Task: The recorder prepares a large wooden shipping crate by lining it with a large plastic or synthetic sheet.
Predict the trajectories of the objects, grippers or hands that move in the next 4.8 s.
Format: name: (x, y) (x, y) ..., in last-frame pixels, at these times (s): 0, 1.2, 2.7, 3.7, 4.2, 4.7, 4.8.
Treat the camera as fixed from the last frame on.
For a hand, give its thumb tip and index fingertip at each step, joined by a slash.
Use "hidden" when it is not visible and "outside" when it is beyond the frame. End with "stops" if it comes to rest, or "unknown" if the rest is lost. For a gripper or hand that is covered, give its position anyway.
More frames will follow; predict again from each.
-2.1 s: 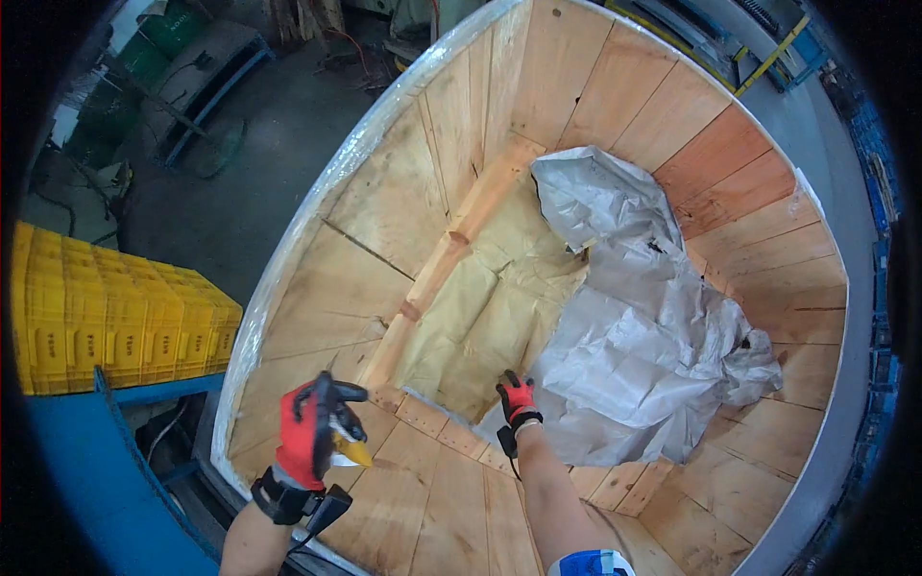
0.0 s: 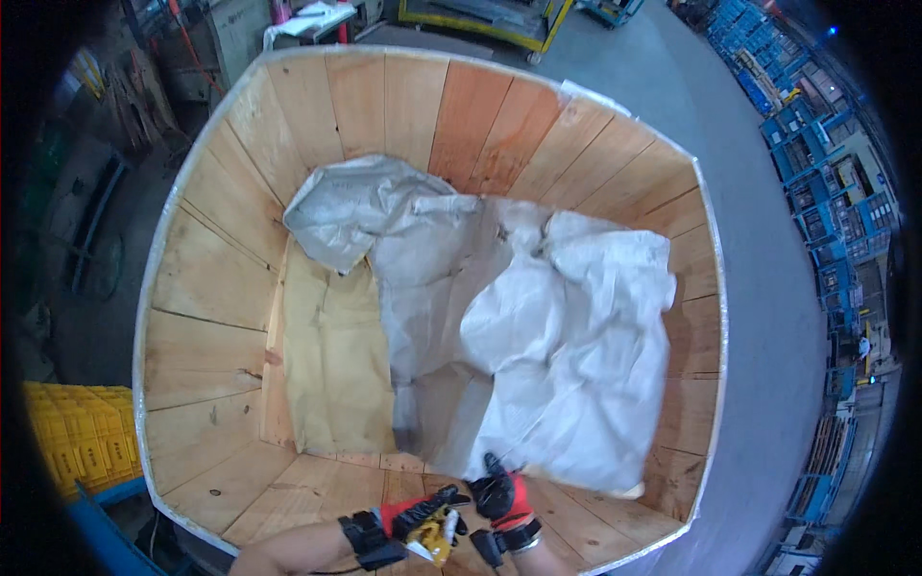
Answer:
large gray woven liner sheet: (497, 317) (570, 382) (668, 438) (621, 370) (577, 396) (543, 399) (558, 396)
crumpled yellow and white tape wad: (432, 536) (428, 536) outside (681, 575) (727, 552) (732, 544) (721, 541)
left hand: (444, 499)/(469, 507) (369, 553)/(401, 538) unknown
right hand: (499, 466)/(488, 455) (518, 466)/(519, 440) (599, 422)/(583, 402) (672, 258)/(657, 259) (607, 319)/(589, 305) (592, 307)/(587, 305) (577, 261)/(573, 269)

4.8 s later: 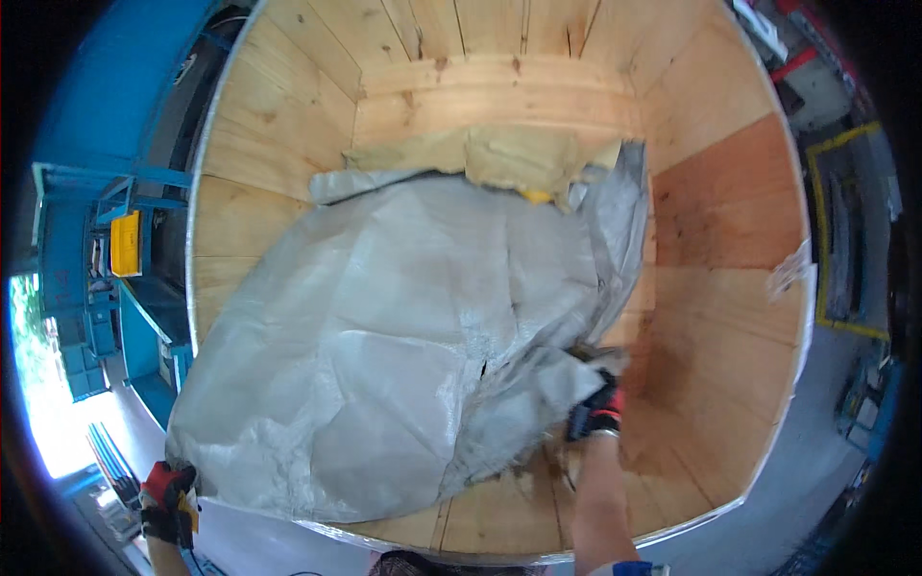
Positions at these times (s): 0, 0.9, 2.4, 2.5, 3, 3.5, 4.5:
large gray woven liner sheet: (418, 317) hidden (491, 232) (488, 239) (487, 224) (457, 237) (480, 255)
crumpled yellow and white tape wad: (189, 516) hidden (331, 408) (327, 411) (329, 411) (308, 443) (309, 388)

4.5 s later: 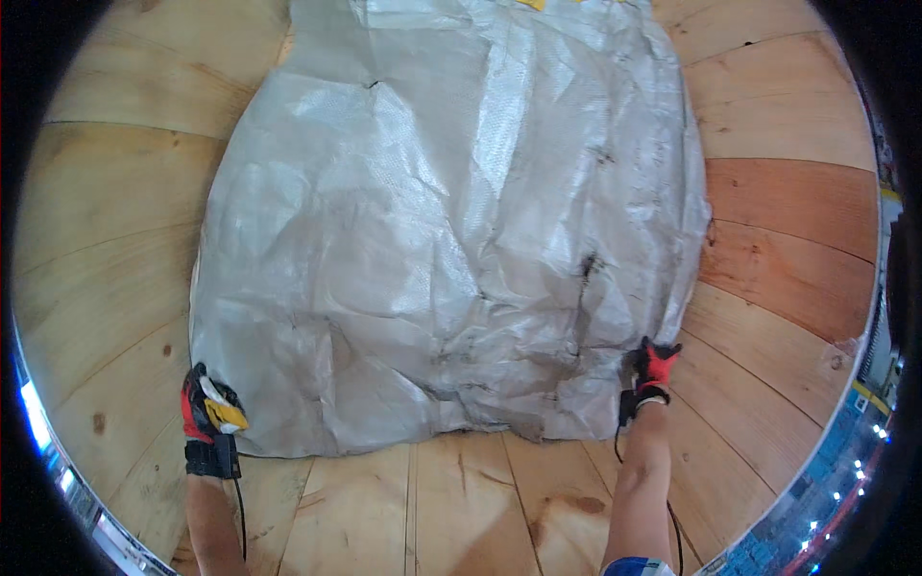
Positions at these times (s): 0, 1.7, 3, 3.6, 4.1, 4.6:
large gray woven liner sheet: (454, 230) (440, 237) (468, 273) (502, 205) (498, 219) (468, 197)
crumpled yellow and white tape wad: (222, 410) (258, 397) (256, 420) (284, 421) (307, 421) (309, 432)
left hand: (199, 370)/(208, 385) (243, 357)/(244, 361) (242, 376)/(226, 370) (413, 375)/(397, 330) (361, 402)/(364, 380) (358, 412)/(346, 396)
right hand: (648, 343)/(674, 343) (410, 416)/(414, 400) (605, 424)/(621, 415) (552, 347)/(558, 320) (629, 346)/(657, 317) (586, 403)/(592, 399)

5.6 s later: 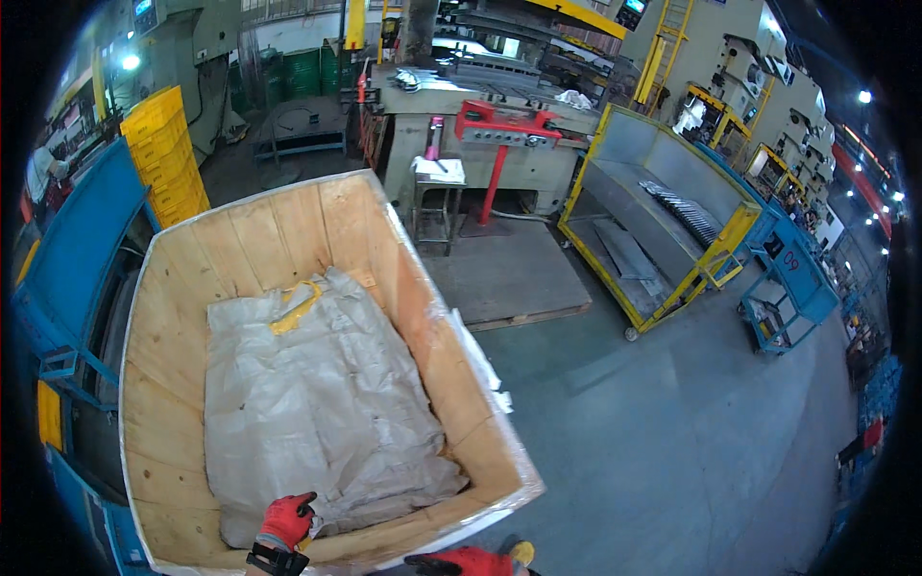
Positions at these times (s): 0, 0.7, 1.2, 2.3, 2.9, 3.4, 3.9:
large gray woven liner sheet: (317, 410) (317, 410) (317, 410) (317, 410) (317, 410) (317, 410) (323, 381)
left hand: (313, 513)/(313, 498) (531, 435)/(499, 438) (546, 318)/(527, 319) (375, 317)/(368, 329) (366, 316)/(360, 323) (343, 336)/(333, 335) (339, 333)/(332, 334)
right hand: outside/(416, 559) (656, 447)/(646, 428) (656, 336)/(646, 326) (350, 222)/(339, 221) (365, 265)/(357, 274) (363, 279)/(360, 285) (363, 283)/(364, 284)

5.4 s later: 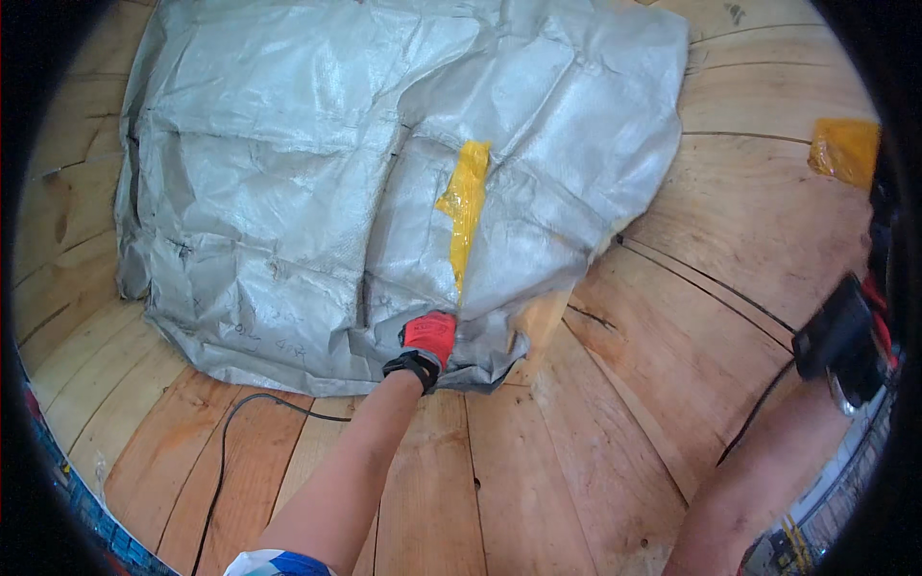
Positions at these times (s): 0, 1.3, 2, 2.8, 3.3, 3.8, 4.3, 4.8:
large gray woven liner sheet: (382, 187) (369, 175) (378, 161) (381, 220) (367, 230) (389, 222) (380, 219) (351, 186)
crumpled yellow and white tape wad: hidden hidden hidden (292, 408) (291, 388) (313, 384) (297, 384) (306, 386)
yellow tape strip: (844, 151) (430, 386) (421, 262) (398, 383) (377, 358) (400, 356) (386, 357) (391, 359)
left hand: (447, 328)/(444, 326) (401, 385)/(403, 365) (373, 256)/(396, 229) (348, 388)/(364, 364) (336, 363)/(356, 343) (345, 362)/(366, 342) (342, 362)/(362, 342) (357, 360)/(365, 336)
right hand: (866, 251)/(870, 224) (535, 271)/(560, 225) (560, 201)/(579, 169) (482, 405)/(510, 378) (515, 386)/(514, 376) (498, 415)/(496, 406) (493, 415)/(506, 408) (500, 389)/(527, 363)

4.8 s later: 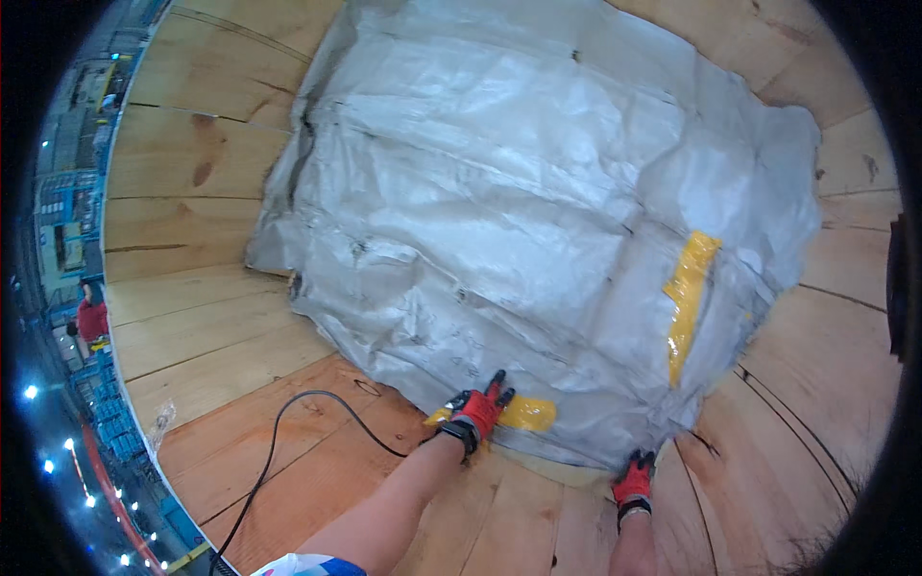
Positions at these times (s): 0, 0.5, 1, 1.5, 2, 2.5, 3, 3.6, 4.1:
large gray woven liner sheet: (533, 238) (542, 231) (529, 188) stops
yellow tape strip: (526, 415) (583, 340) (519, 409) (80, 327) (130, 189) (149, 200) (145, 220) (148, 231) (149, 201)
left hand: (498, 408)/(513, 388) (543, 340)/(566, 314) (469, 409)/(485, 389) (84, 378)/(70, 342) (115, 229)/(107, 199) (138, 224)/(130, 191) (127, 237)/(125, 201) (122, 249)/(121, 212) (145, 225)/(147, 197)
right hand: (617, 471)/(649, 452) (647, 420)/(672, 376) (612, 421)/(629, 390) outside/(434, 568) outside outside/(430, 575) (347, 270)/(376, 245) (313, 187)/(328, 158) (220, 204)/(241, 174)

